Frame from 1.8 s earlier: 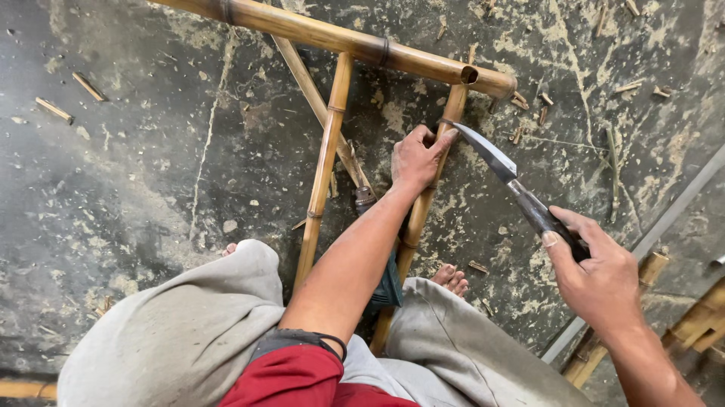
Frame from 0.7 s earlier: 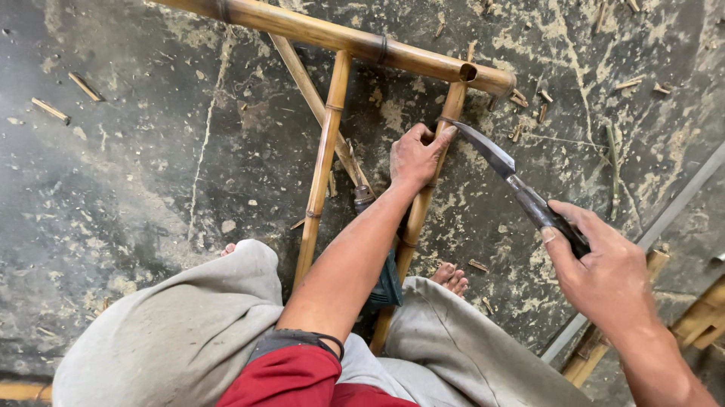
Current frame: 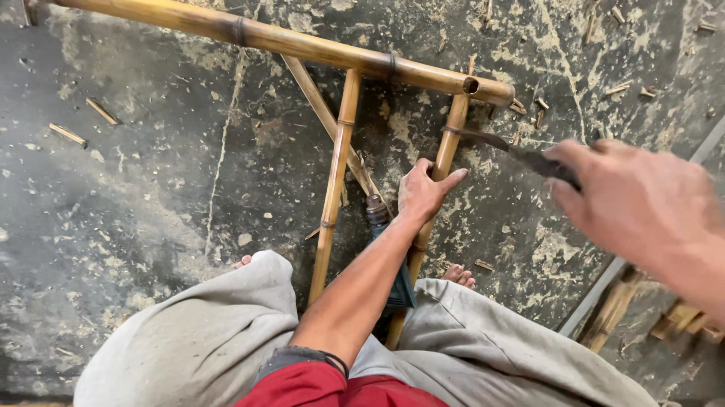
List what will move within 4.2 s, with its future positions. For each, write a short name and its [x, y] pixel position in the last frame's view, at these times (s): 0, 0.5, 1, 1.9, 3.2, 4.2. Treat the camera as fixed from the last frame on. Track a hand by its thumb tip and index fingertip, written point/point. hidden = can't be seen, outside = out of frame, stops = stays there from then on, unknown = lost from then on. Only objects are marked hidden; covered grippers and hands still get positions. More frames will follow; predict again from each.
curved knife with dark handle: [529, 158] [512, 136] [516, 173] [524, 204] [524, 206] [519, 194]
left hand: [465, 172]/[437, 178] [457, 182]/[438, 179] [444, 189]/[431, 181] [444, 153]/[446, 170] [450, 159]/[445, 168] [431, 172]/[437, 167]
right hand: [554, 188]/[559, 153] [529, 147]/[550, 128] [527, 200]/[547, 163] [559, 253]/[560, 223] [557, 253]/[557, 217] [543, 225]/[543, 195]

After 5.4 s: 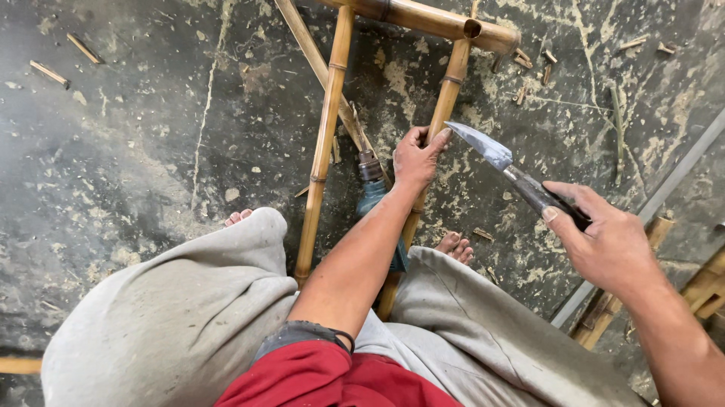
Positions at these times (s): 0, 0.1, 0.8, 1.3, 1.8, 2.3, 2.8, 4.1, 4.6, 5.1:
curved knife with dark handle: [513, 174] [513, 174] [509, 166] [505, 154] [505, 160] [511, 193] [503, 199] [491, 170] [569, 123] [412, 74]
left hand: [447, 130]/[439, 133] [447, 129]/[439, 134] [452, 139]/[435, 140] [447, 146]/[434, 135] [441, 155]/[428, 131] [438, 156]/[425, 165] [439, 157]/[424, 163] [425, 160]/[425, 162] [435, 151]/[417, 139] [330, 45]/[307, 46]
right hand: [551, 214]/[545, 186] [551, 212]/[544, 188] [534, 207]/[536, 167] [566, 190]/[528, 155] [561, 195]/[521, 162] [548, 242]/[545, 206] [541, 242]/[535, 211] [543, 208]/[512, 175] [604, 174]/[612, 131] [450, 125]/[458, 85]

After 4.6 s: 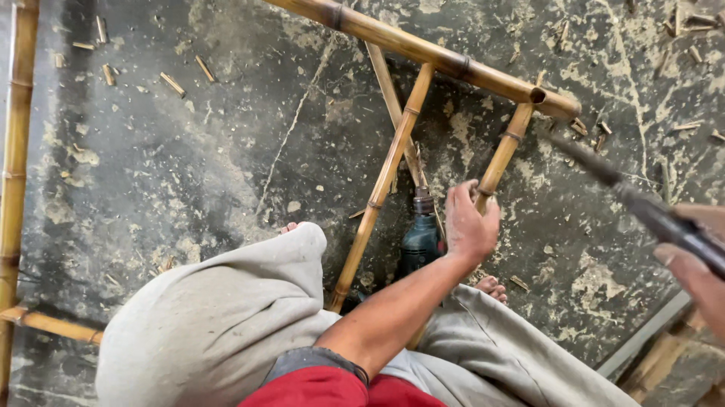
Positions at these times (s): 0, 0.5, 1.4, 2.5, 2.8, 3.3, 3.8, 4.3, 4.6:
curved knife with dark handle: [630, 197] [491, 134] [471, 131] [460, 83] [456, 79] [475, 107] [468, 158] [462, 161] [461, 161]
left hand: [492, 200]/[476, 187] [413, 97]/[390, 94] [420, 91]/[412, 94] [412, 137]/[396, 135] [411, 135]/[396, 137] [409, 122]/[395, 135] stops
right hand: [661, 248]/[672, 210] [520, 182]/[531, 149] [500, 173]/[508, 145] [481, 111]/[482, 80] [466, 103]/[483, 73] [504, 139]/[520, 104] [502, 200]/[507, 174] [494, 200]/[499, 177] [493, 201]/[498, 176]

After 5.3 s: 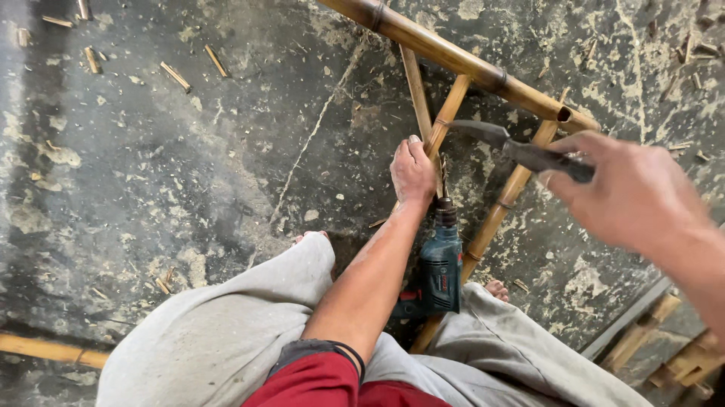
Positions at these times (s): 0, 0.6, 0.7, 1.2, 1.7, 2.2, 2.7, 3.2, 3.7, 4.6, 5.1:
curved knife with dark handle: [515, 149] [521, 155] [520, 167] [511, 206] [501, 213] [501, 211] [500, 209] [499, 210] [499, 188] [504, 225] [489, 234]
left hand: [413, 139]/[422, 148] [399, 124]/[416, 147] [409, 132]/[412, 149] [436, 162]/[423, 161] [434, 159]/[421, 163] [434, 158]/[421, 164] [434, 158]/[422, 166] [434, 159]/[423, 168] [400, 154]/[418, 161] [421, 197]/[413, 179] [419, 188]/[414, 187]
right hand: [554, 184]/[558, 149] [559, 186]/[561, 148] [554, 205]/[552, 158] [540, 253]/[546, 220] [529, 258]/[530, 225] [532, 257]/[534, 224] [529, 257]/[529, 220] [527, 258]/[529, 220] [558, 230]/[510, 183] [541, 273]/[540, 233] [524, 277]/[522, 241]

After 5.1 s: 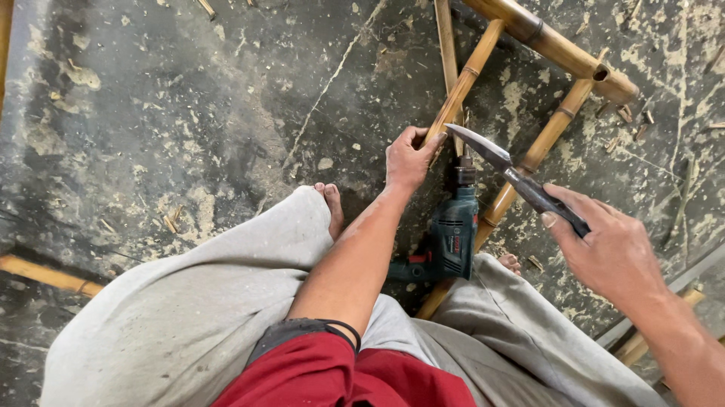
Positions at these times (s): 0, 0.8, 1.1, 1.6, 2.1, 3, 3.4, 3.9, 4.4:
curved knife with dark handle: [513, 175] [516, 170] [517, 170] [514, 163] [510, 150] [506, 194] [504, 192] [504, 191] [504, 186]
left hand: [440, 135]/[434, 136] [443, 126]/[427, 144] [444, 126]/[427, 144] [422, 115]/[431, 143] [412, 120]/[431, 133] [440, 156]/[418, 151] [440, 155]/[419, 153] [439, 156]/[419, 153] [424, 187]/[401, 182]
right hand: [548, 219]/[549, 184] [550, 212]/[550, 180] [553, 213]/[550, 180] [544, 206]/[545, 165] [530, 173]/[532, 147] [545, 235]/[539, 203] [545, 232]/[539, 203] [545, 229]/[538, 201] [532, 227]/[527, 183]

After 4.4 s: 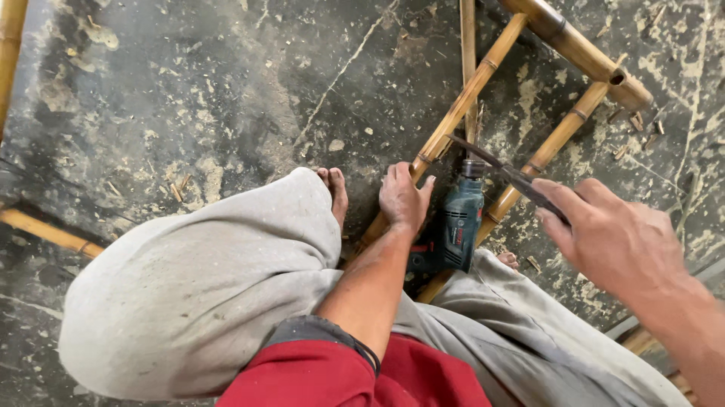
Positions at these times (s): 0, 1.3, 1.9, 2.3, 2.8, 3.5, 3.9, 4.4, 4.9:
curved knife with dark handle: [515, 179] [496, 199] [496, 198] [495, 197] [489, 195] [583, 147] [591, 226] stops
teal electric drill: [459, 224] [459, 224] [459, 224] [459, 224] [459, 224] [459, 224] [460, 219] [532, 235] outside
left hand: [432, 179]/[410, 172] [433, 167]/[410, 171] [432, 165]/[414, 172] [433, 166]/[411, 171] [439, 173]/[407, 170] [460, 186]/[446, 159] [480, 209]/[440, 191] [556, 225]/[512, 194] outside
right hand: [540, 220]/[538, 177] [535, 236]/[533, 207] [540, 236]/[535, 207] [537, 233]/[535, 207] [525, 217]/[518, 211] [649, 197]/[646, 163] [565, 256]/[581, 258] [601, 257]/[605, 241] [715, 278]/[689, 257]

